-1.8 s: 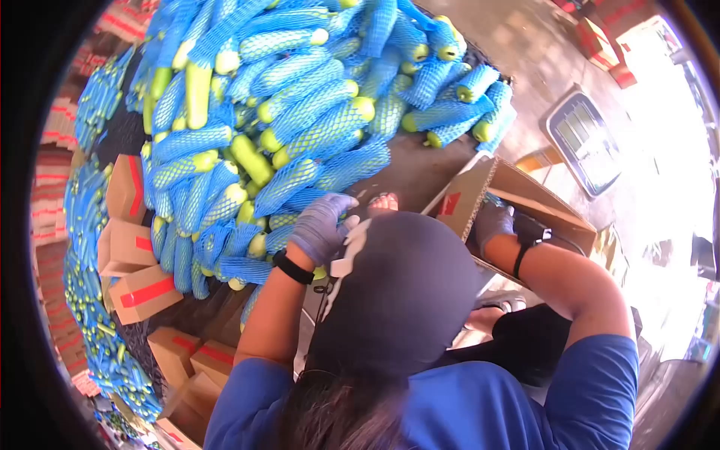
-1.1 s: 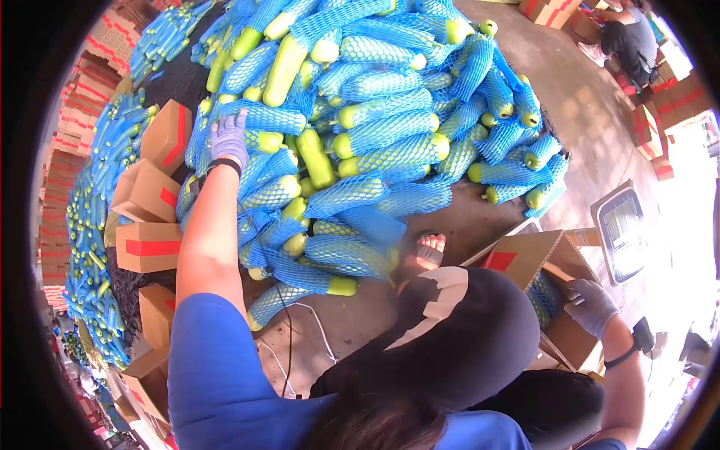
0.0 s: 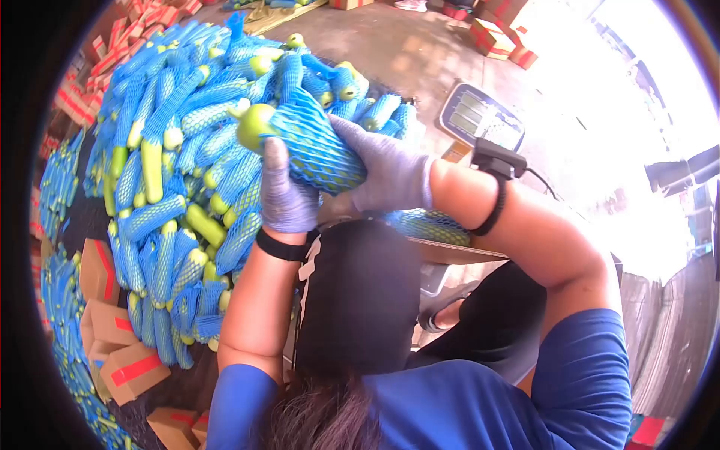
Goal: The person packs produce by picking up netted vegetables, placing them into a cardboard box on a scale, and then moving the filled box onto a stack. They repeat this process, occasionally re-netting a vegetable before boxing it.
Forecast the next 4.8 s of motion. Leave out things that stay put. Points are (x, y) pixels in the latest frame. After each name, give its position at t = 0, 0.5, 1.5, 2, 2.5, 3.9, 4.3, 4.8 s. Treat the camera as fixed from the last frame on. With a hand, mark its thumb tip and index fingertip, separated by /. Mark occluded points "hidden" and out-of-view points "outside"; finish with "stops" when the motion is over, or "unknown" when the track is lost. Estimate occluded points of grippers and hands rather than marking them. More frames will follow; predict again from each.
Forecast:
open cardboard box with red tape: (444, 236) (444, 236) (444, 236) (406, 202) (418, 203) (431, 214) stops
green gourd in blue net: (304, 146) (388, 165) (413, 207) (424, 198) (424, 198) hidden hidden hidden
green gourd in blue net: (152, 216) (152, 216) (152, 216) (160, 213) (165, 220) (417, 87) (438, 184) (424, 204)
left hand: (266, 140)/(290, 110) (365, 159)/(373, 136) (218, 231)/(205, 221) (159, 228)/(140, 203) (164, 239)/(149, 214) (511, 200)/(467, 115) (400, 233)/(372, 162) (322, 220)/(313, 181)
right hand: (341, 209)/(329, 125) (368, 212)/(380, 149) (425, 221)/(414, 186) (484, 201)/(472, 183) (484, 210)/(471, 196) (476, 272)/(505, 128) (471, 226)/(464, 190) (457, 245)/(450, 228)

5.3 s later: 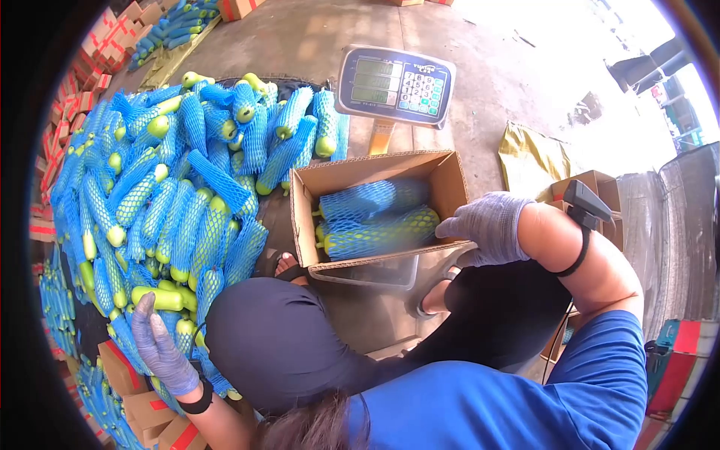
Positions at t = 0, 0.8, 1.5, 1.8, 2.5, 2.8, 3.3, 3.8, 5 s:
open cardboard box with red tape: (379, 210) (381, 209) (461, 178) (522, 171) (564, 170) (564, 176) (544, 180) stops
left hand: (151, 319)/(146, 300) (261, 216)/(232, 236) (406, 209)/(392, 210) (499, 191)/(483, 198) (446, 150)/(440, 148) (274, 203)/(267, 196) (260, 386)/(247, 368) (391, 339)/(384, 327) (125, 376)/(109, 362)
right hand: (467, 257)/(452, 237) (452, 192)/(472, 193) (539, 159)/(532, 156) (566, 156)/(563, 152) (535, 162)/(542, 173) (549, 190)/(549, 187) (531, 128)/(532, 113) outside/(300, 395) outside

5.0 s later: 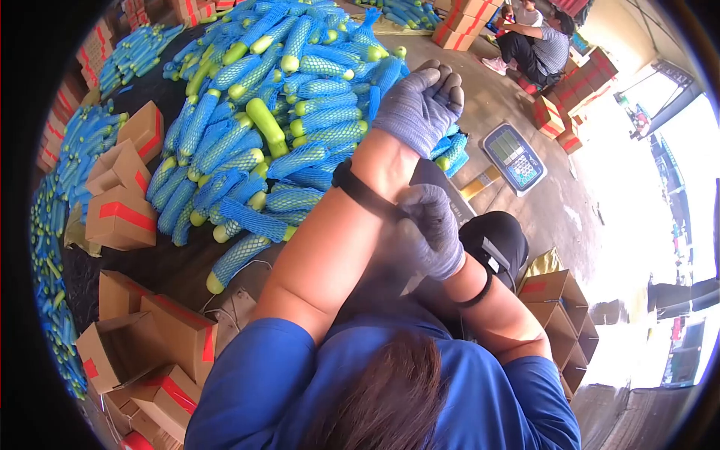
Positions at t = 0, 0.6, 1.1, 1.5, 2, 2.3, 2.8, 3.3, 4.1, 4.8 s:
smooth green gourd: (264, 119) (264, 119) (264, 119) (264, 119) (267, 116) (260, 123) (405, 126) (459, 168) (440, 139) (497, 138)
blue foam net sleeve: (375, 103) (375, 103) (376, 108) (379, 140) (384, 142) (411, 133) (428, 67) (491, 102) (478, 100) (523, 96)
left hand: (432, 76)/(429, 66) (295, 110)/(286, 108) (375, 131)/(377, 127) (373, 154)/(374, 152) (290, 119)/(266, 111) (279, 126)/(262, 133) (396, 156)/(406, 126) (455, 200)/(457, 149) (469, 179)/(418, 99) (522, 146)/(539, 71)
right hand: (400, 231)/(401, 192) (510, 162)/(507, 155) (426, 175)/(425, 169) (377, 153)/(380, 148) (404, 137)/(392, 135) (425, 127)/(425, 126) (436, 75)/(427, 71) (485, 174)/(495, 130) (482, 201)/(484, 149) (530, 215)/(480, 147)

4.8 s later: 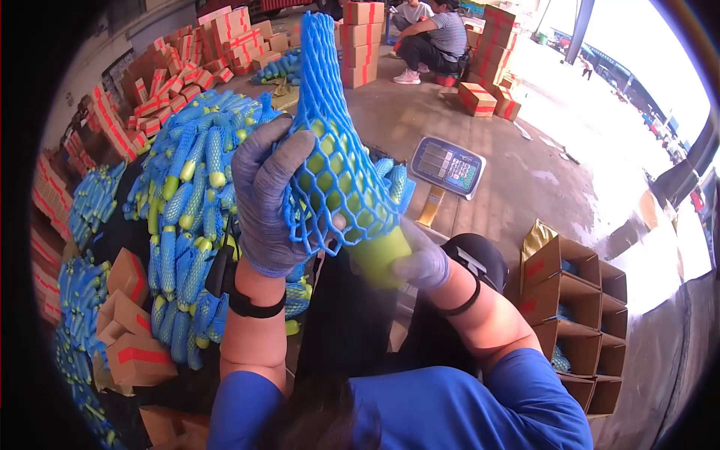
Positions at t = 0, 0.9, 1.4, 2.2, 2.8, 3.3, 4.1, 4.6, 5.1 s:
smooth green gourd: (351, 202) (363, 185) (311, 191) (392, 200) (438, 136) (398, 191) (384, 263) (380, 259) (374, 253)
blue foam net sleeve: (334, 157) (360, 177) (312, 197) (389, 197) (436, 141) (400, 193) hidden hidden hidden
open brown cardboard box: hidden hidden hidden outside (144, 268) (389, 232) (361, 223) (354, 241) (354, 241)
green gourd in blue net: (279, 269) (279, 269) (279, 269) (279, 269) (279, 269) (279, 269) (279, 269) (283, 272) (253, 244)
left hand: (353, 211)/(310, 136) (397, 265)/(349, 211) (302, 233)/(295, 202) outside (137, 317)/(145, 305) (356, 214)/(357, 224) (354, 249)/(359, 232) (290, 275)/(291, 261) (254, 245)/(247, 236)
right hand: (402, 270)/(346, 217) (387, 226)/(381, 193) (367, 293)/(363, 290) (415, 165)/(384, 158) (427, 147)/(430, 114) (384, 199)/(386, 188) (378, 267)/(383, 257) (404, 270)/(394, 256) (394, 236)/(386, 222)

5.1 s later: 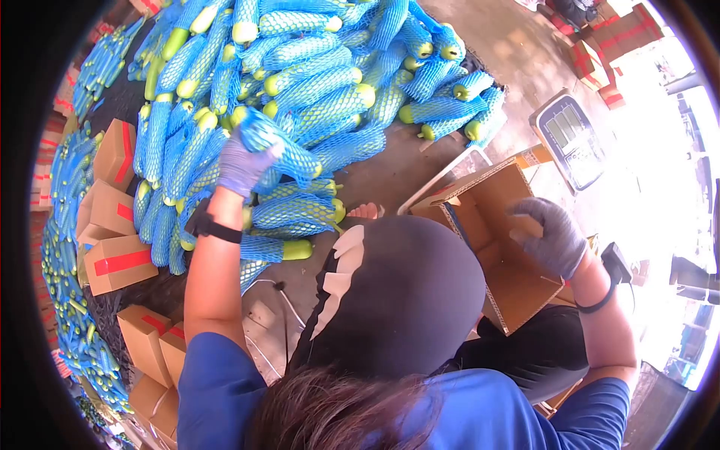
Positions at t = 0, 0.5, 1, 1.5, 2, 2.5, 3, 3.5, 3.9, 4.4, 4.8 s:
smooth green gourd: (468, 233) (488, 254) hidden hidden hidden hidden hidden hidden hidden hidden hidden
green gourd in blue net: (276, 144) (496, 183) (476, 207) (465, 209) (465, 209) hidden hidden hidden hidden hidden hidden
green gourd in blue net: (298, 191) (297, 199) (296, 205) (297, 203) (367, 84) (536, 252) hidden hidden hidden hidden hidden
green gourd in loose blue net: (270, 249) (270, 249) (270, 249) (270, 249) (270, 249) (270, 249) (253, 247) (301, 237) (408, 232) (525, 309) (500, 290)
left hand: (278, 148)/(269, 129) (392, 153)/(416, 103) (306, 231)/(309, 194) (298, 211)/(303, 192) (411, 111)/(429, 94) (269, 314)/(254, 288) (265, 251)/(268, 237) (297, 267)/(281, 224) (384, 232)/(399, 175) (486, 320)/(501, 251) (530, 287)/(584, 275)
right hand: (515, 238)/(511, 208) (497, 248)/(498, 202) (474, 244)/(492, 221) (485, 231)/(489, 216) (403, 157)/(419, 92) (560, 273)/(548, 242) (500, 254)/(503, 238) (488, 214)/(482, 147) (432, 300)/(431, 205) (515, 365)/(578, 307) (548, 338)/(553, 271)

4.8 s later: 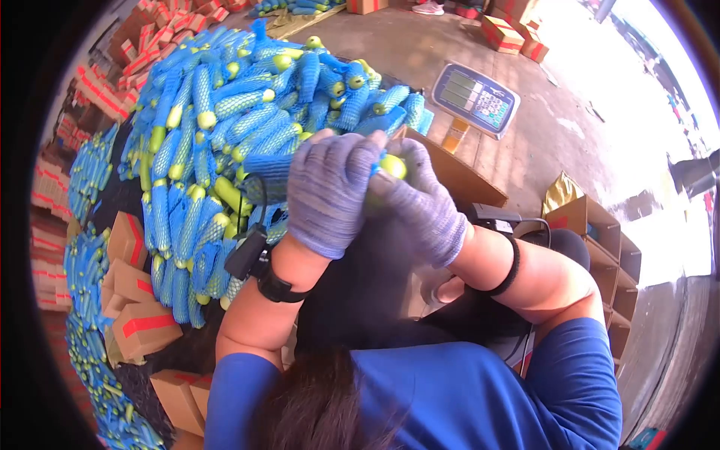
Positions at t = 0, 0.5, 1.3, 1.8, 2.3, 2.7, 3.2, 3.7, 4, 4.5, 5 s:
open brown cardboard box: (450, 180) (450, 180) (450, 180) (450, 180) (450, 180) (450, 180) (434, 179) (431, 191) stops
green gourd in blue net: hidden hidden hidden hidden hidden (413, 191) (413, 191) (430, 201) (420, 214) (428, 195) (368, 154)
green gourd in loose blue net: (326, 172) (254, 299) (256, 250) (256, 250) hidden hidden hidden hidden hidden hidden hidden
long green gourd in blue net: (238, 319) (238, 319) (240, 317) (241, 314) (265, 223) (482, 186) (441, 186) (475, 175) (490, 177) (498, 173) (440, 189)
left hand: (370, 174)/(380, 138) (281, 271)/(277, 256) (262, 313)/(239, 303) (249, 323)/(233, 308) (249, 179)/(274, 138) (281, 133)/(291, 96) (373, 169)/(371, 152) (401, 202)/(418, 189) (391, 212)/(402, 195) (385, 191)/(402, 173) (313, 165)/(342, 133)
right hand: (371, 184)/(380, 156) (339, 208)/(331, 190) (296, 219)/(299, 212) (305, 173)/(303, 179) (295, 261)/(280, 153) (486, 213)/(478, 188) (443, 203)/(444, 197) (469, 184)/(463, 193) (476, 186)/(469, 189) (494, 170)/(476, 191) (434, 194)/(434, 200)

